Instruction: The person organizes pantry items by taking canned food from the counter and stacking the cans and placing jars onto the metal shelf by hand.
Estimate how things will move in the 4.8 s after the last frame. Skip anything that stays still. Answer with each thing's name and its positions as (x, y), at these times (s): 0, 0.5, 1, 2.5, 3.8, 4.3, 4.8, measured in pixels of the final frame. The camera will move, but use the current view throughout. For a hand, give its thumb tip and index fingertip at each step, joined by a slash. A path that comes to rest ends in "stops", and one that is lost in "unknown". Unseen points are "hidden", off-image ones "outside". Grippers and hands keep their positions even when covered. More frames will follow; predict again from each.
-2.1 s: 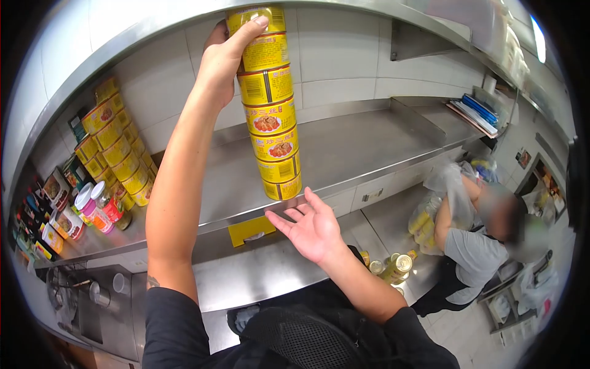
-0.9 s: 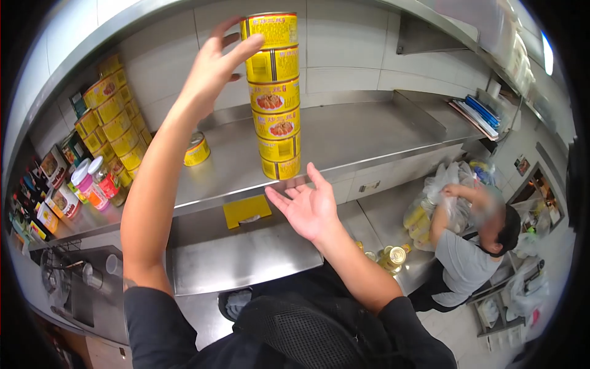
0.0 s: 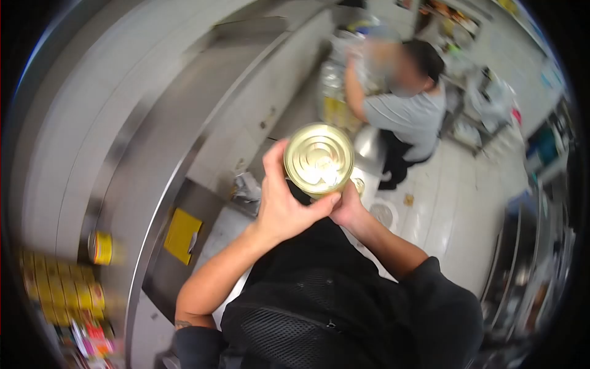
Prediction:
stack of yellow cans: (319, 162) (367, 233) (351, 237) (330, 179) stops
clear plastic bag: hidden hidden (283, 200) (283, 200) (343, 227) (385, 203) (395, 158)
left hand: (335, 195)/(289, 137) (368, 242)/(383, 218) (352, 238)/(360, 218) (188, 155)/(173, 132) (189, 151)/(174, 127) (184, 149)/(173, 127) (184, 149)/(172, 127)
right hand: (340, 168)/(321, 167) (372, 224)/(361, 222) (358, 234)/(351, 236) (337, 238)/(338, 233) (328, 238)/(328, 238) (436, 179)/(436, 178) (421, 161)/(418, 158)

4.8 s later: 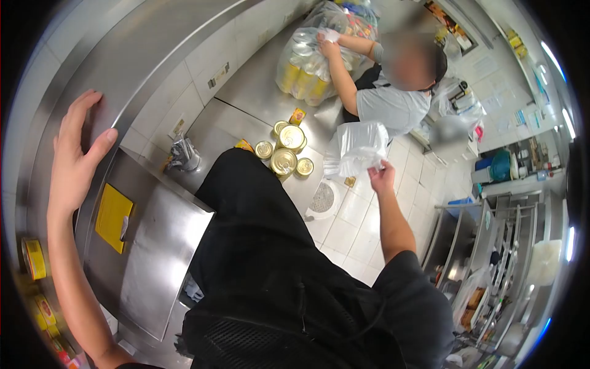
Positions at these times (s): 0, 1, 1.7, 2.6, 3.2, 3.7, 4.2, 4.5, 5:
stack of yellow cans: hidden hidden hidden hidden hidden hidden (303, 194) (330, 217) (300, 223)
clear plastic bag: (356, 149) (291, 108) stops
left hand: (106, 129)/(95, 94) (109, 136)/(93, 100) (38, 269)/(30, 274) unknown
right hand: (382, 158)/(379, 154) (323, 83)/(323, 80) (226, 220)/(225, 218) (215, 222)/(214, 221) (67, 304)/(77, 317) (102, 215)/(85, 233) (331, 190)/(311, 185) (332, 210)/(321, 204) (302, 215)/(290, 213)

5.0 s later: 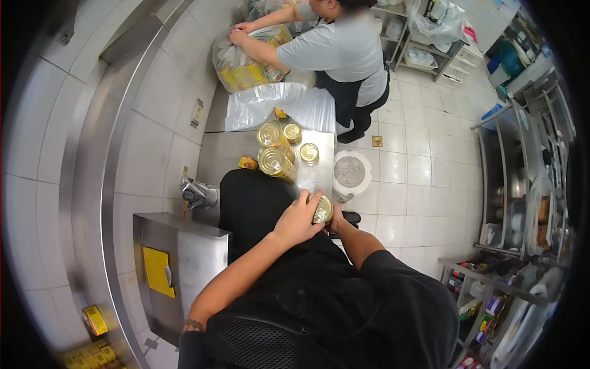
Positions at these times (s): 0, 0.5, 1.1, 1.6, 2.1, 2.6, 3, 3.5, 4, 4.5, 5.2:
stack of yellow cans: (322, 209) (320, 207) (296, 173) stops
single yellow can: (95, 320) (95, 320) (95, 320) (95, 320) (91, 317) (211, 246) (291, 137) (307, 147) (303, 151) (303, 152) hidden
left hand: (323, 223)/(322, 190) (318, 220)/(318, 188) (292, 208)/(275, 169) (104, 309)/(61, 296) (99, 316)/(82, 319) (227, 262)/(177, 222) (130, 225)/(90, 201) (107, 199)/(91, 167) (106, 199)/(93, 167) (111, 198)/(95, 168) (111, 196)/(73, 181)
right hand: (328, 199)/(317, 202) (325, 192)/(312, 194) (315, 160)/(302, 170) (316, 131)/(310, 132) (215, 180)/(211, 176) (221, 274)/(185, 220) (286, 141)/(300, 112) (300, 155)/(312, 134) (304, 146)/(316, 145) (304, 148)/(308, 150) (328, 145)/(328, 149)

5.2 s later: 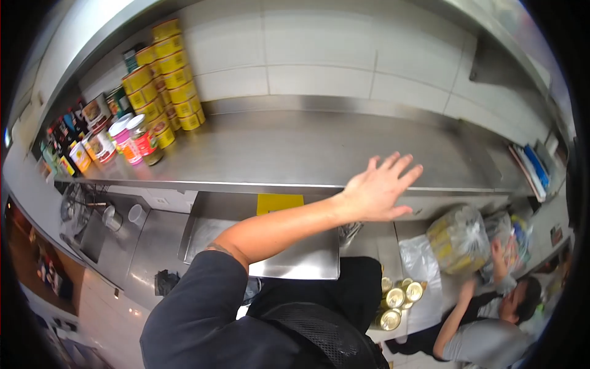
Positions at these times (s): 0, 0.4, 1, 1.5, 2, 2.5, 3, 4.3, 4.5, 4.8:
stack of yellow cans: (181, 87) (181, 87) (181, 82) (222, 79) (249, 85) (251, 88) (251, 88) (378, 204) (425, 282) (391, 355)
single yellow can: (166, 30) (166, 30) (168, 29) (210, 11) outside (212, 5) (210, 138) stops
left hand: (406, 205)/(418, 162) (287, 48)/(259, 45) (201, 96)/(170, 99) (241, 103)/(211, 92) (266, 99)/(218, 72) outside/(200, 3) (215, 109)/(201, 96) (428, 279)/(448, 198) (425, 342)/(465, 302) (387, 362)/(421, 356)
right hand: (398, 333)/(393, 334) (464, 325)/(462, 321) (451, 288)/(450, 286) (411, 252)/(413, 248) (342, 249)/(343, 241) (341, 258)/(342, 251) (330, 258)/(330, 252) (419, 271)/(403, 252) (442, 322)/(430, 305) (399, 361)/(392, 352)

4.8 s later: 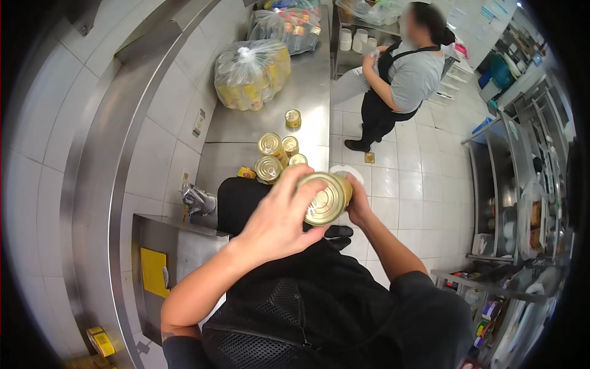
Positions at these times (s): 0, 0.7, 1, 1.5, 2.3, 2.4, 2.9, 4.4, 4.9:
stack of yellow cans: (326, 197) (318, 217) (316, 215) (306, 205) (288, 191) (288, 191) (283, 192) (281, 184) (281, 184)
left hand: (320, 224)/(323, 182) (317, 225)/(317, 194) (317, 224)/(316, 192) (306, 225)/(310, 191) (121, 195)/(111, 157) (118, 193)/(111, 154) (117, 190)/(111, 153) (116, 191)/(108, 152) (110, 194)/(107, 153)
right hand: (348, 174)/(336, 177) (322, 209)/(318, 214) (318, 206)/(310, 213) (313, 198)/(303, 197) (301, 181)/(289, 180) (300, 180)/(288, 179) (298, 186)/(292, 187) (297, 228)/(301, 220) (323, 226)/(326, 221)

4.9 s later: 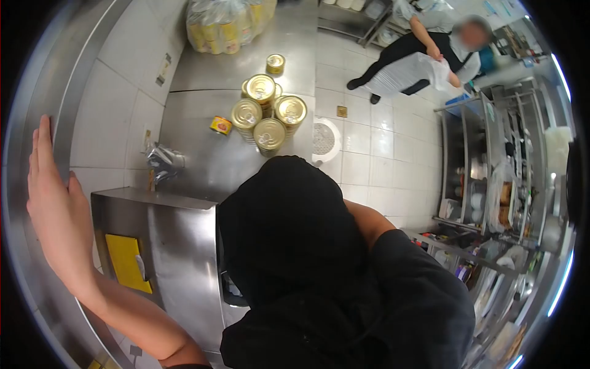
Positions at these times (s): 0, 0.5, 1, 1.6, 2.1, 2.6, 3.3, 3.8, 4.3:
left hand: (52, 181)/(43, 113) (50, 181)/(42, 119) (56, 176)/(43, 139) (57, 168)/(52, 115) (55, 156)/(55, 113) (56, 149)/(48, 110) (57, 180)/(43, 133) (54, 155)/(38, 124) unknown
right hand: (308, 183)/(310, 178) (357, 145)/(351, 140) (294, 174)/(293, 165) (290, 206)/(290, 194) (285, 212)/(291, 193) (288, 211)/(290, 193) (297, 208)/(290, 194) (295, 213)/(292, 196) unknown

